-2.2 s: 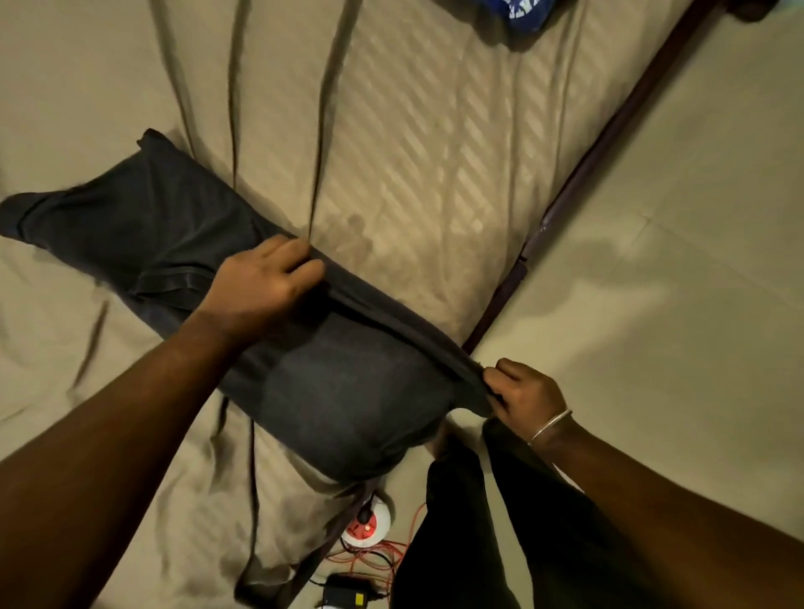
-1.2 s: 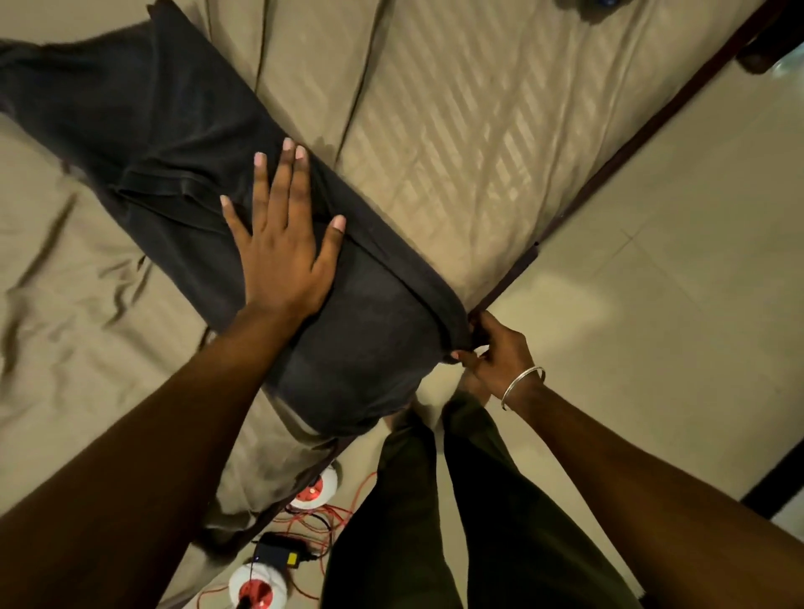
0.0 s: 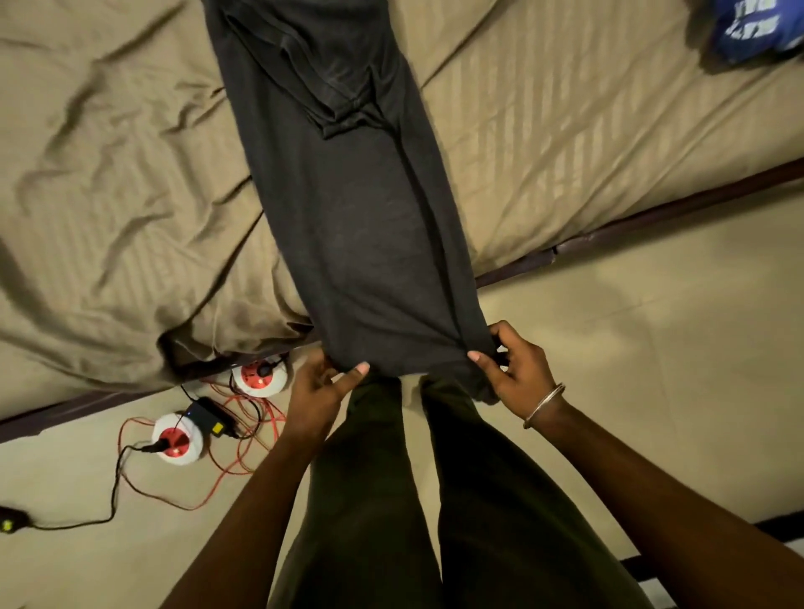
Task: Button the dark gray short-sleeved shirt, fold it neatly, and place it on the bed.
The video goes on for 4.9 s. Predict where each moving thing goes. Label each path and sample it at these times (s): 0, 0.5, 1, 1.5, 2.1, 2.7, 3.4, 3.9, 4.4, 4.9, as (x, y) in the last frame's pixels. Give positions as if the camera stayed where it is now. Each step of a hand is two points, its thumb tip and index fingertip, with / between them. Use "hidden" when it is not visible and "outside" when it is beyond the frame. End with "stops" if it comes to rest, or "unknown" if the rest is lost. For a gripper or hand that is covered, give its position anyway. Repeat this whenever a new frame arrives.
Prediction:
dark gray shirt: (352, 170) (360, 207) (364, 220) (368, 225) (363, 226) (359, 219) (335, 143) (332, 127) (330, 125) (288, 12)
left hand: (365, 367)/(353, 343) (379, 410)/(338, 376) (377, 433)/(347, 400) (367, 440)/(360, 441) (382, 455)/(379, 409) (357, 443)/(370, 421) (296, 203)/(275, 208) (326, 263)/(291, 264) (296, 265)/(271, 256) (180, 58)/(208, 56)
right hand: (470, 352)/(479, 342) (479, 381)/(472, 374) (480, 397)/(469, 373) (480, 402)/(478, 388) (482, 410)/(465, 377) (465, 376)/(451, 369) (455, 223)/(472, 209) (448, 247)/(466, 237) (459, 194)/(474, 168) (423, 14)/(404, 35)

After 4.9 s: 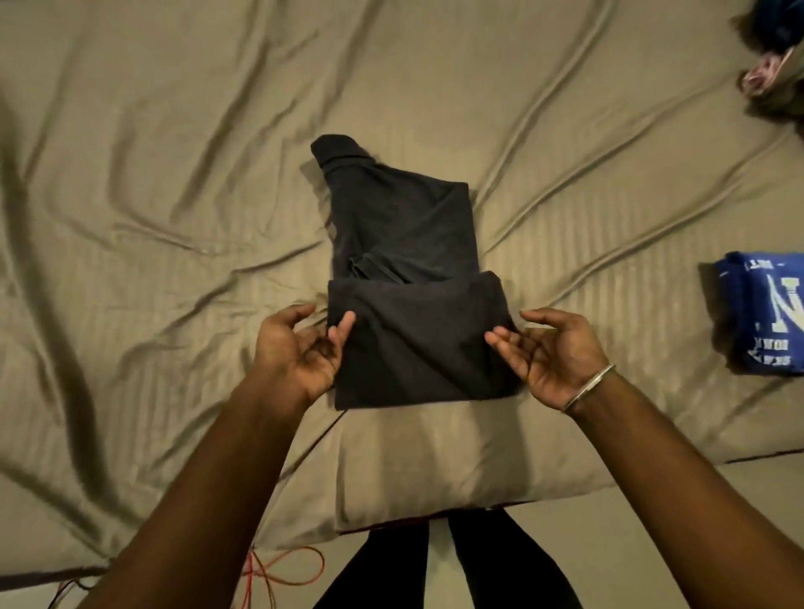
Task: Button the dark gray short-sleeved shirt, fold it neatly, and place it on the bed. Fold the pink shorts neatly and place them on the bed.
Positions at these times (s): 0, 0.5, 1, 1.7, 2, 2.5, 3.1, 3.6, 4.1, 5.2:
dark gray shirt: (412, 295) (415, 294) (416, 297) (406, 273) (406, 276) (408, 279) (428, 291) (792, 295) outside outside
pink patterned shorts: (763, 73) (763, 73) (763, 73) (763, 73) (763, 73) (763, 73) (763, 73) (763, 73) (763, 73) outside
left hand: (319, 310)/(341, 312) (354, 366)/(352, 385) (307, 309)/(330, 304) (353, 206)/(320, 199) (343, 194)/(340, 236) (371, 199)/(361, 223) (398, 279)/(400, 276) (745, 246)/(739, 257) outside/(727, 268) (666, 255)/(645, 183)
right hand: (517, 315)/(499, 326) (484, 348)/(496, 357) (522, 275)/(501, 290) (457, 230)/(480, 245) (476, 234)/(468, 262) (474, 235)/(467, 264) (480, 266)/(493, 275) outside outside outside

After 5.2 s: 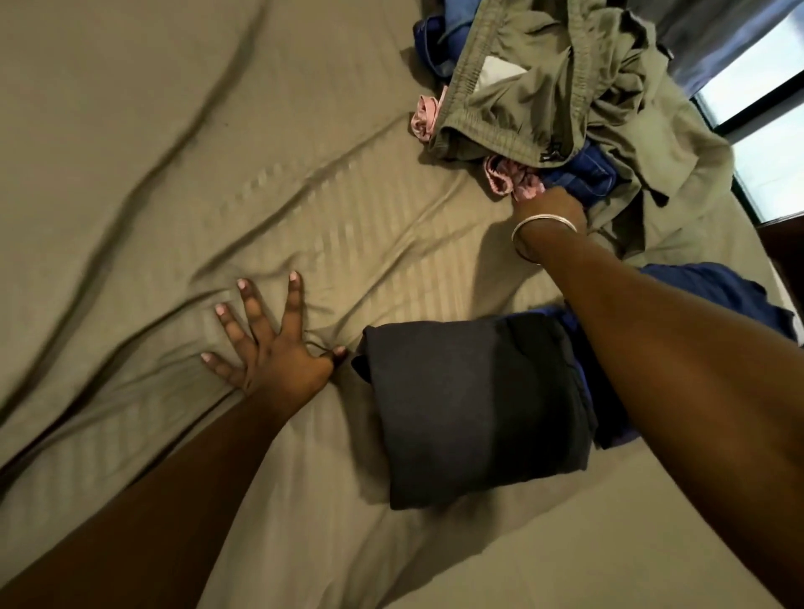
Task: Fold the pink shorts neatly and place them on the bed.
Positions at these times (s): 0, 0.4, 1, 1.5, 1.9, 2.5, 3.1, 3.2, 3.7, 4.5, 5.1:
pink patterned shorts: (509, 176) (444, 178) (57, 558) outside hidden hidden hidden hidden hidden hidden hidden
right hand: (535, 202)/(544, 203) (326, 275)/(317, 262) outside unknown

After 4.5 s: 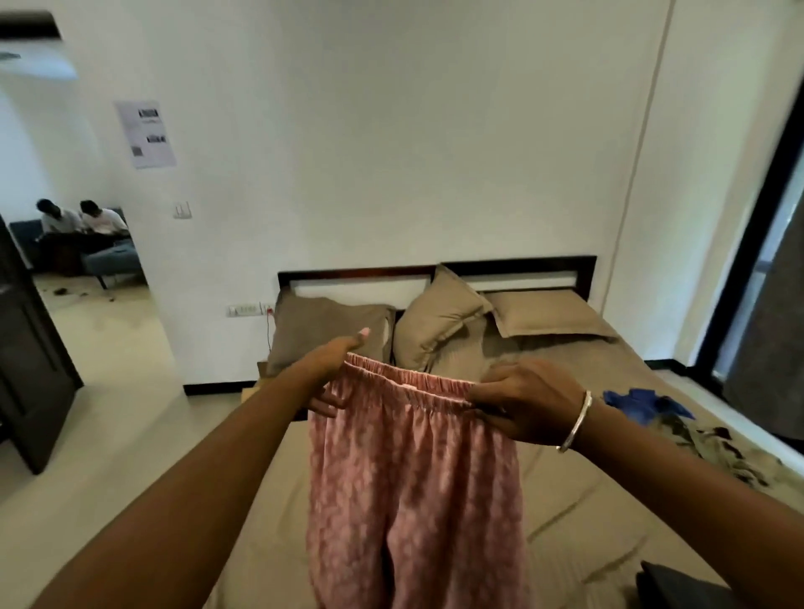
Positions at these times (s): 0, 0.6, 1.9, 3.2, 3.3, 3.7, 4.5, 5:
pink patterned shorts: (415, 490) (409, 426) (470, 455) (452, 402) (451, 400) (456, 597) (447, 591) (444, 606)
left hand: (369, 333)/(353, 366) (385, 362)/(405, 304) (427, 391)/(427, 377) (407, 331)/(421, 324) (410, 352)/(424, 346) outside (418, 532)/(400, 511) outside
right hand: (471, 407)/(468, 400) (461, 354)/(456, 348) (500, 357)/(501, 342) (473, 322)/(479, 324) (473, 340)/(483, 345) outside (453, 507)/(459, 499) outside

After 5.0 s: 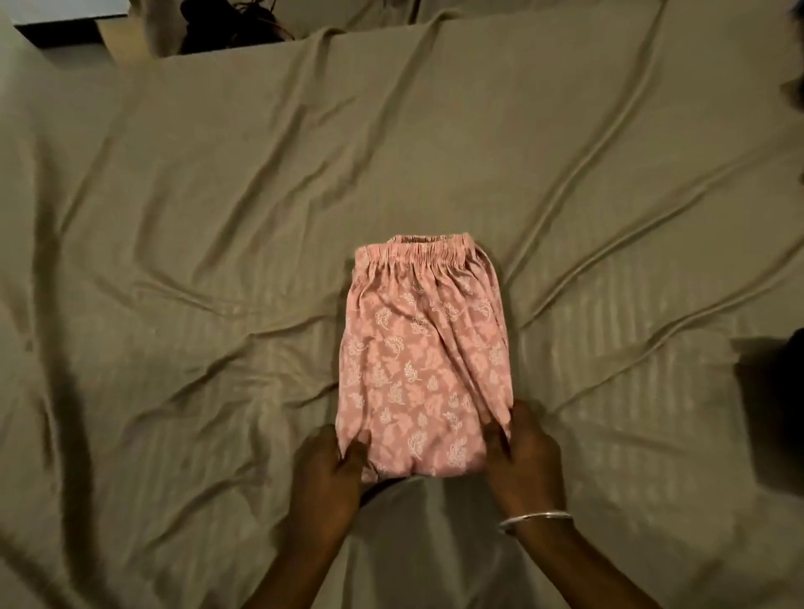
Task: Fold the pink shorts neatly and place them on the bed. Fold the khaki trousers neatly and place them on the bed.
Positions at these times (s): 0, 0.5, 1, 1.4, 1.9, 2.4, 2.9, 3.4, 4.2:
pink patterned shorts: (425, 360) (438, 404) (427, 362) (428, 387) (545, 401) outside outside outside outside
left hand: (364, 432)/(360, 443) (338, 428)/(334, 398) (394, 342)/(361, 333) (386, 346)/(387, 340) (509, 352)/(507, 337) outside outside (773, 320)/(747, 241) (745, 313)/(726, 249)
right hand: (486, 420)/(492, 417) (535, 427)/(540, 411) (475, 334)/(497, 325) (488, 343)/(477, 346) (639, 353)/(616, 358) outside outside outside outside

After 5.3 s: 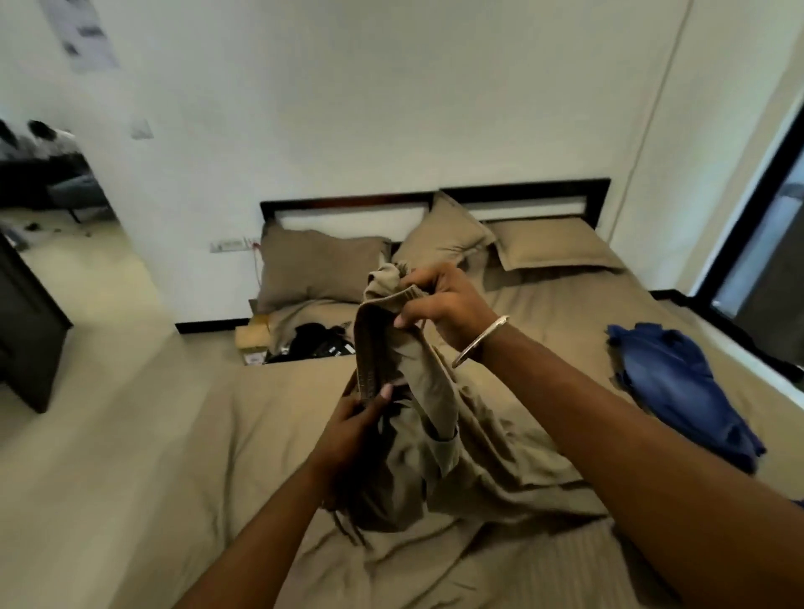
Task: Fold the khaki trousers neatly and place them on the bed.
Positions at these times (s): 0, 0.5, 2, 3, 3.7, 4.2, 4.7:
khaki trousers: (433, 433) (374, 438) (313, 350) (386, 298) (395, 302) (398, 287) (399, 297)
left hand: (392, 389)/(408, 401) (222, 309)/(244, 316) (96, 154)/(101, 153) (12, 108)/(59, 104) (5, 88)/(45, 90) (27, 49)/(57, 15) (111, 126)/(156, 143)
right hand: (396, 327)/(404, 326) (292, 251)/(315, 275) (375, 379)/(380, 379) (529, 131)/(511, 144) (548, 105)/(541, 112) (588, 60)/(513, 85) (524, 130)/(573, 127)

